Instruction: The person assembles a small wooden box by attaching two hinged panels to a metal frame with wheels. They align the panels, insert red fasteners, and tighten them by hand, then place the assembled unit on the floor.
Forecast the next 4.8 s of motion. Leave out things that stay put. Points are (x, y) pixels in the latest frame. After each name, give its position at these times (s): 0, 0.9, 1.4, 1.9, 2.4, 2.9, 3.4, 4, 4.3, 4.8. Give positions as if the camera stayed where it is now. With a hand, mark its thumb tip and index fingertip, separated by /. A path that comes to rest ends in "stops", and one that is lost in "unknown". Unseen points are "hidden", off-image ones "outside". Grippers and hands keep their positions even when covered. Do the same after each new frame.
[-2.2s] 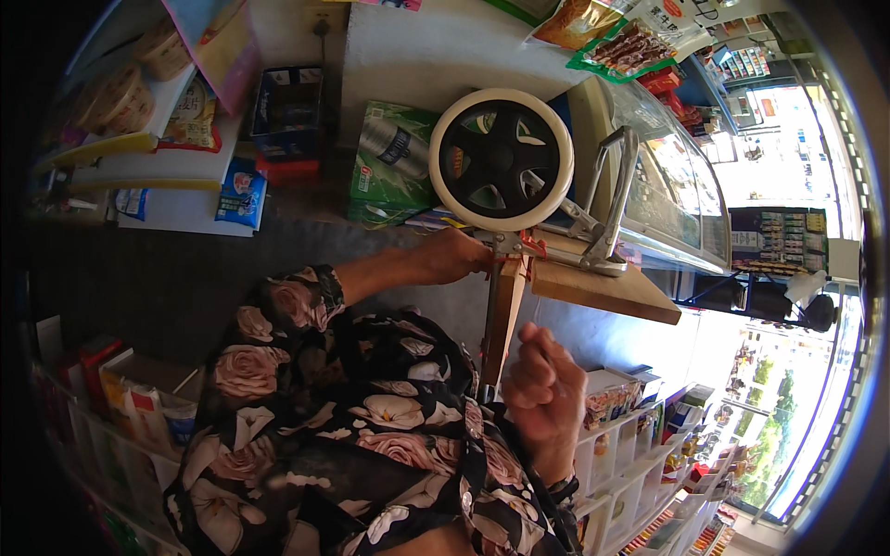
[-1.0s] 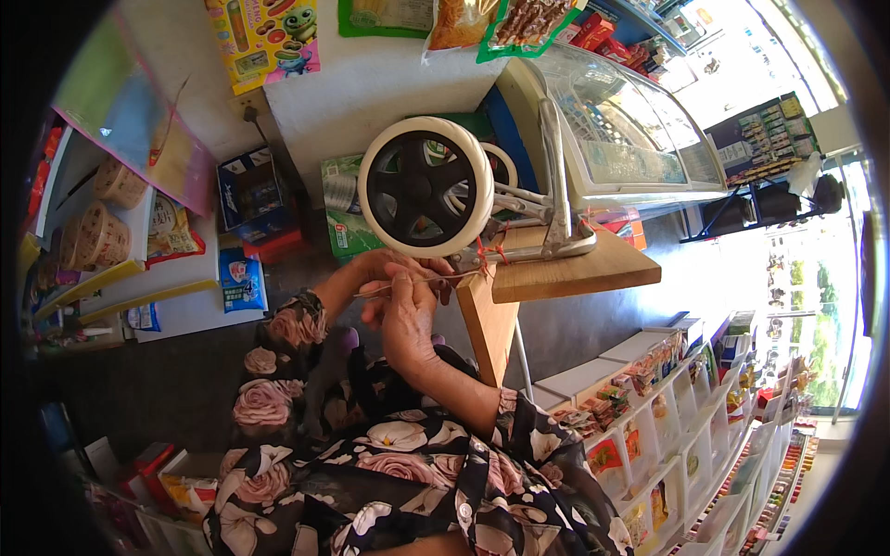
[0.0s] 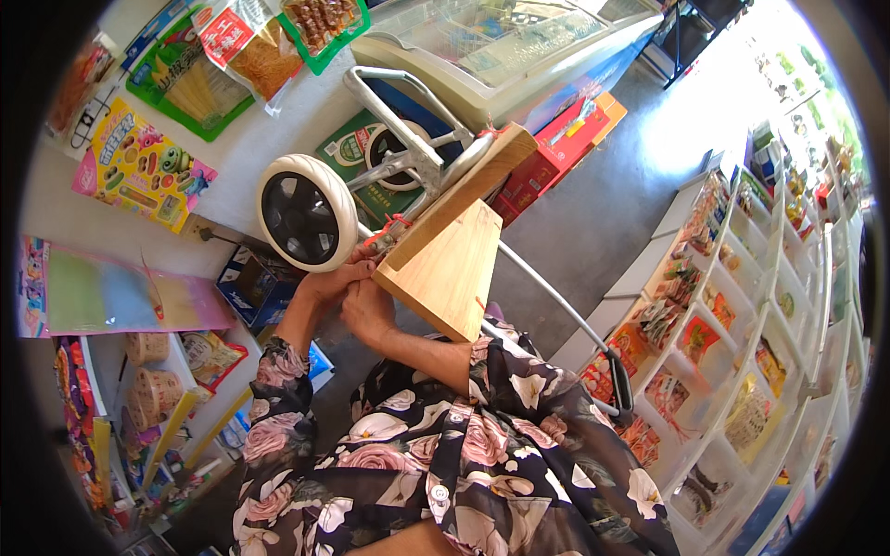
wheeled metal cart with wooden panels: (424, 236) (449, 256) (454, 248) (426, 223) (381, 223) (330, 248) (316, 255) (325, 221) (370, 189) (384, 216)
left hand: (373, 264)/(387, 253) (365, 300)/(372, 290) (369, 276)/(375, 272) (354, 253)/(348, 255) (308, 244)/(323, 232) (264, 269)/(276, 252) (264, 284)/(271, 267) (319, 256)/(325, 242) (330, 248)/(334, 235) (333, 251)/(337, 239)
right hand: (347, 284)/(349, 281) (361, 325)/(357, 325) (476, 276)/(457, 279) (450, 278)/(434, 278) (416, 286)/(403, 281) (354, 312)/(346, 314) (352, 319)/(347, 330) (362, 299)/(362, 310) (393, 259)/(389, 261) (422, 284)/(421, 291)

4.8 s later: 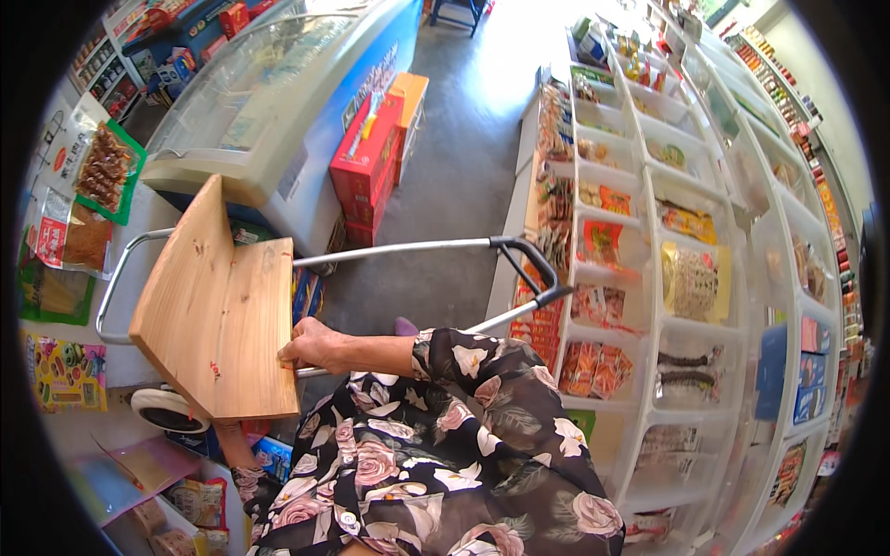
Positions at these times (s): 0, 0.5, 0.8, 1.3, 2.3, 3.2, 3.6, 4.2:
wheeled metal cart with wooden panels: (229, 313) (227, 329) (202, 331) (201, 336) (195, 340) (195, 336) (204, 351) (211, 364)
left hand: (215, 362)/(214, 350) (209, 361)/(207, 349) (197, 367)/(195, 355) (193, 383)/(190, 372) (184, 382)/(186, 375) (183, 390)/(192, 386) (210, 412)/(196, 406) (243, 424)/(224, 421)
right hand: (280, 355)/(285, 360) (269, 370)/(274, 371) (246, 369)/(251, 376) (240, 371)/(248, 381) (250, 365)/(257, 390) (257, 361)/(266, 386) (258, 384)/(266, 403) (256, 407)/(271, 418)

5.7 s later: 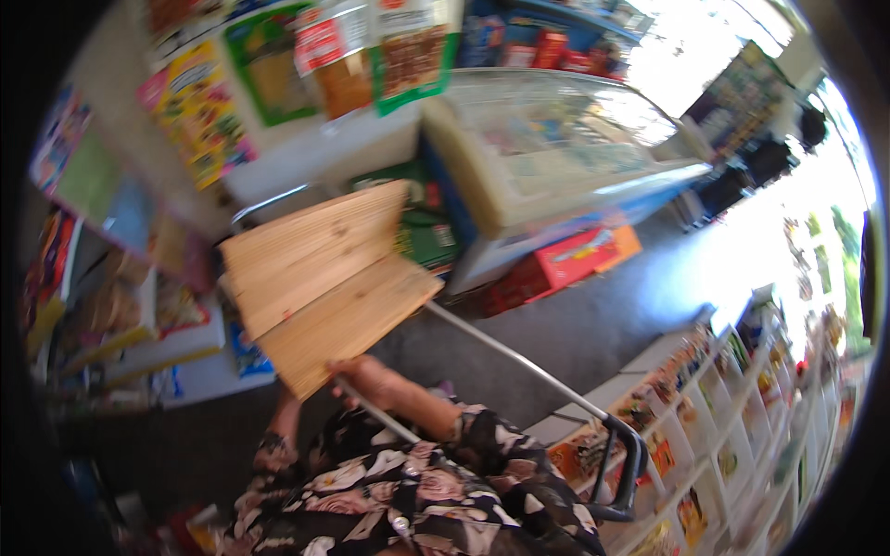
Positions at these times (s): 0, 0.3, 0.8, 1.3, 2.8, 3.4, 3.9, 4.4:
left hand: (313, 337)/(303, 324) (318, 335)/(306, 323) (319, 336)/(308, 325) (313, 329)/(303, 320) (292, 324)/(286, 319) (296, 331)/(287, 311) (283, 334)/(283, 320) (302, 338)/(292, 318)
right hand: (329, 363)/(327, 369) (349, 368)/(369, 385) (277, 280)/(272, 201) (281, 250)/(293, 188) (284, 234)/(310, 170) (266, 255)/(282, 184) (257, 273)/(267, 200) (269, 271)/(274, 204)

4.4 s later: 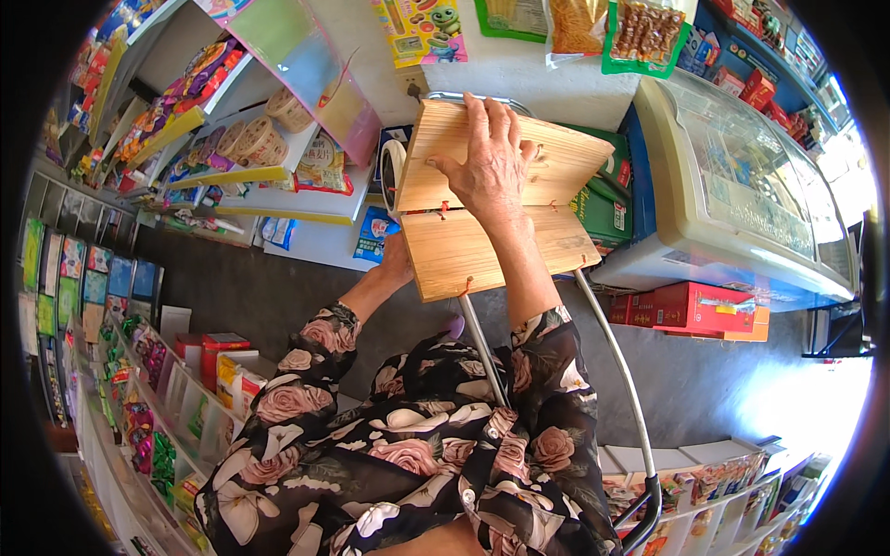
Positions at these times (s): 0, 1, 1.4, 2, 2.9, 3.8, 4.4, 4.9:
wheeled metal cart with wooden panels: (494, 208) (501, 213) (524, 214) (559, 227) (572, 259) (445, 197) (503, 223) (507, 241)
left hand: (437, 244)/(438, 220) (446, 247)/(449, 229) (454, 232)/(470, 217) (495, 245)/(504, 245) (524, 295)/(517, 300) (421, 246)/(426, 247) (477, 300)/(488, 287) (550, 330)/(545, 323)
right hand: (442, 160)/(475, 98) (490, 322)/(486, 325) (510, 325)/(515, 323) (543, 357)/(568, 322) (544, 366)/(543, 364) (460, 287)/(470, 287) (498, 313)/(502, 305) (528, 312)/(528, 308)

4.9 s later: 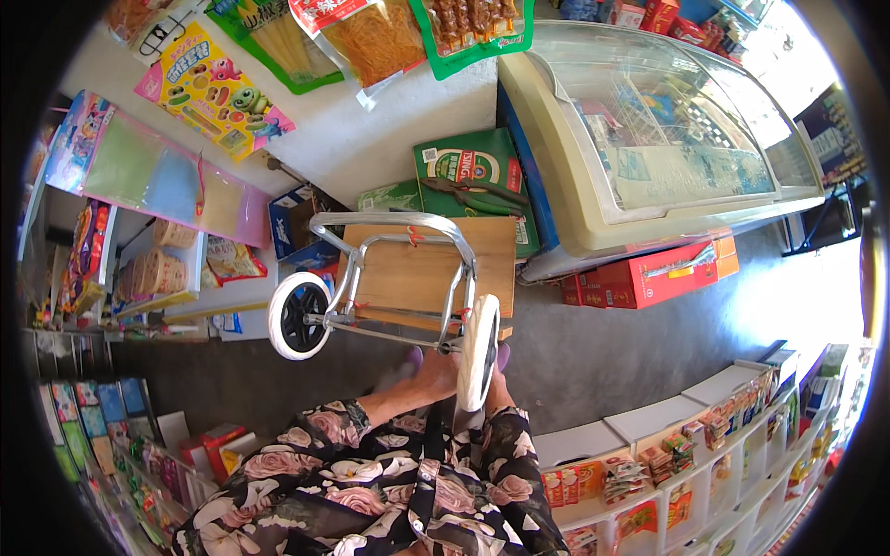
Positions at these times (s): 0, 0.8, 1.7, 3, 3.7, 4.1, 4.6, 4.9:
wheeled metal cart with wooden panels: (414, 285) (417, 294) (430, 300) (427, 294) (425, 294) (430, 291) (428, 270) (415, 261)
green-handled pliers: (473, 195) (473, 195) (462, 191) (598, 136) (594, 127) (602, 147) stops
left hand: (477, 372)/(472, 363) (475, 371)/(476, 363) (480, 386)/(485, 375) (481, 377)/(483, 360) (481, 371)/(487, 353) (478, 364)/(480, 359) (478, 359)/(479, 346) (481, 354)/(476, 346)
right hand: (465, 340)/(465, 335) (487, 350)/(485, 348) (481, 210)/(475, 175) (595, 149)/(615, 144) (580, 137)/(620, 117) (394, 247)/(387, 220) (417, 231)/(417, 217) (430, 200)/(437, 187)

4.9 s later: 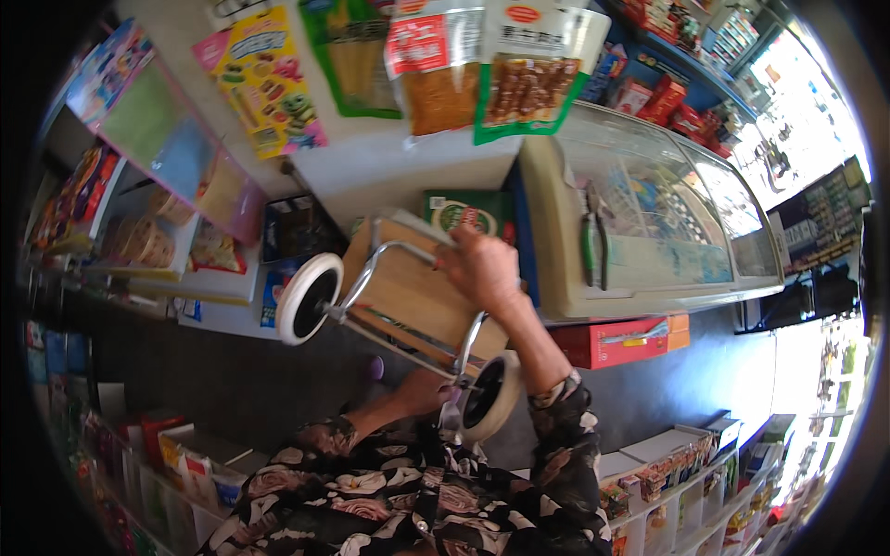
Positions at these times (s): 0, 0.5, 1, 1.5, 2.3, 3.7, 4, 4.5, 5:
wheeled metal cart with wooden panels: (414, 299) (419, 266) (430, 274) (425, 278) (426, 271) (441, 269) (440, 271) (445, 267) (448, 275)
green-handled pliers: (595, 234) (595, 234) (595, 234) (595, 234) (595, 234) (593, 221) (589, 211) (623, 220) (598, 403)
left hand: (453, 390)/(449, 383) (491, 339)/(486, 343) (499, 337)/(490, 342) (483, 348)/(484, 330) (402, 360)/(410, 333) (423, 317)/(424, 291) (419, 327)/(422, 298) (424, 316)/(426, 284) (423, 316)/(431, 281)
right hand: (448, 251)/(455, 240) (441, 193)/(452, 184) (445, 212)/(451, 203) (459, 212)/(457, 200) (463, 220)/(460, 216) (583, 229)/(604, 225) (568, 233)/(594, 228) (615, 243)/(614, 244) (594, 405)/(588, 408)

